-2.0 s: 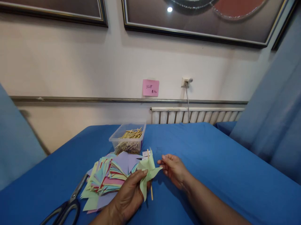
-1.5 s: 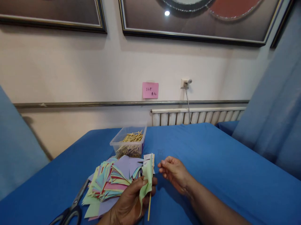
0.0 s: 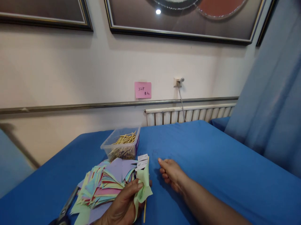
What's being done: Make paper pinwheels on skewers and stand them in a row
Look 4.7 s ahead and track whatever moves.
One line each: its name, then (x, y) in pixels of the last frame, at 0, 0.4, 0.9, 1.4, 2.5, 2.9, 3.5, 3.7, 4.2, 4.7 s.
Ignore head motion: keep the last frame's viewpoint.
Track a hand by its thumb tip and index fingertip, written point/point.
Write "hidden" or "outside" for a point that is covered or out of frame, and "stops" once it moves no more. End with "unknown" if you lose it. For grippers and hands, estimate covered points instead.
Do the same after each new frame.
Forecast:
light green paper pinwheel: (143, 187) (143, 182) (149, 186) (152, 186) (152, 186) (152, 188) (151, 183) (146, 177) (142, 176) (141, 178)
wooden skewer: (145, 205) (146, 199) (147, 188) (148, 168) (150, 170) (151, 170) (149, 167) (141, 165) (138, 163) (141, 164)
left hand: (147, 184)/(147, 181) (145, 180)/(146, 177) (150, 183)/(151, 187) (152, 184)/(154, 184) (149, 188)/(155, 182) (149, 189)/(153, 186) (148, 186)/(151, 184) (143, 180)/(145, 181) (143, 178)/(144, 181) (146, 180)/(147, 182)
right hand: (158, 158)/(162, 166) (159, 164)/(160, 166) (155, 164)/(159, 166) (152, 166)/(157, 169) (158, 161)/(161, 163) (156, 166)/(159, 165) (161, 162)/(163, 164) (154, 174)/(156, 176) (149, 178)/(150, 181) (144, 185)/(147, 187)

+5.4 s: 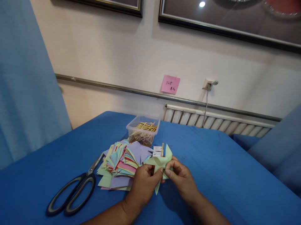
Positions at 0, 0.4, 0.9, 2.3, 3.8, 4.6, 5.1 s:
left hand: (166, 168)/(167, 169) (165, 169)/(167, 169) (164, 168)/(167, 166) (164, 170)/(164, 161) (164, 170)/(165, 162) (164, 169)/(165, 160) (165, 163)/(165, 159)
right hand: (166, 171)/(168, 174) (166, 170)/(167, 174) (166, 171)/(168, 175) (165, 171)/(163, 161) (166, 172)/(163, 167) (166, 172)/(163, 170) (166, 166)/(164, 159)

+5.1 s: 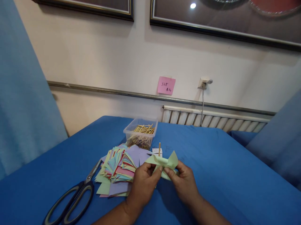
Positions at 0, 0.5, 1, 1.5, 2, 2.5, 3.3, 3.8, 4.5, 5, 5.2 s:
light green paper pinwheel: (163, 162) (171, 153) (170, 155) (173, 163) (178, 180) (181, 178) (179, 180) (178, 182) (178, 179) (178, 158) (174, 156)
wooden skewer: (159, 150) (168, 142) (168, 143) (172, 150) (168, 157) (174, 166) (172, 166) (173, 170) (176, 170) (158, 171) (163, 171)
left hand: (164, 166)/(164, 161) (172, 157)/(171, 156) (170, 157)/(170, 155) (171, 166)/(173, 161) (163, 174)/(165, 171) (167, 173)/(172, 174) (172, 172)/(169, 178) (174, 173)/(176, 181) (175, 177)/(178, 179) (173, 170)/(170, 168) (179, 175)/(176, 162)
right hand: (165, 169)/(163, 162) (173, 158)/(171, 155) (172, 159)/(170, 152) (178, 166)/(174, 164) (188, 177)/(181, 176) (188, 179)/(184, 173) (187, 180)/(182, 176) (184, 182)/(181, 177) (184, 179)/(181, 175) (185, 168)/(182, 163) (180, 171)/(176, 162)

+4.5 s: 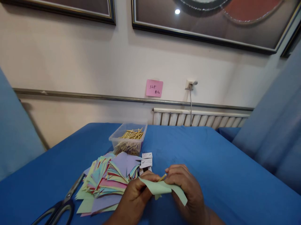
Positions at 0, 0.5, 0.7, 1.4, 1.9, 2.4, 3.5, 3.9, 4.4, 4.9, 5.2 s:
light green paper pinwheel: (163, 188) (166, 164) (161, 162) (151, 164) (175, 212) (158, 176) (149, 169) stops
wooden skewer: (162, 178) (144, 180) (149, 180) (138, 170) (159, 190) (193, 164) (162, 199) stops
left hand: (160, 185)/(164, 187) (159, 178)/(158, 176) (166, 182)/(164, 168) (153, 167)/(152, 171) (172, 218)/(165, 220) (158, 176)/(152, 189) (154, 171)/(153, 180) (155, 172)/(154, 178) (155, 173)/(154, 178) (154, 173)/(154, 177) (155, 173)/(154, 175)
right hand: (170, 187)/(166, 183) (173, 173)/(169, 169) (168, 177)/(163, 169) (164, 178)/(159, 172) (164, 201)/(158, 193) (195, 151)/(193, 152) (155, 174)/(155, 178) (155, 175)/(156, 178) stops

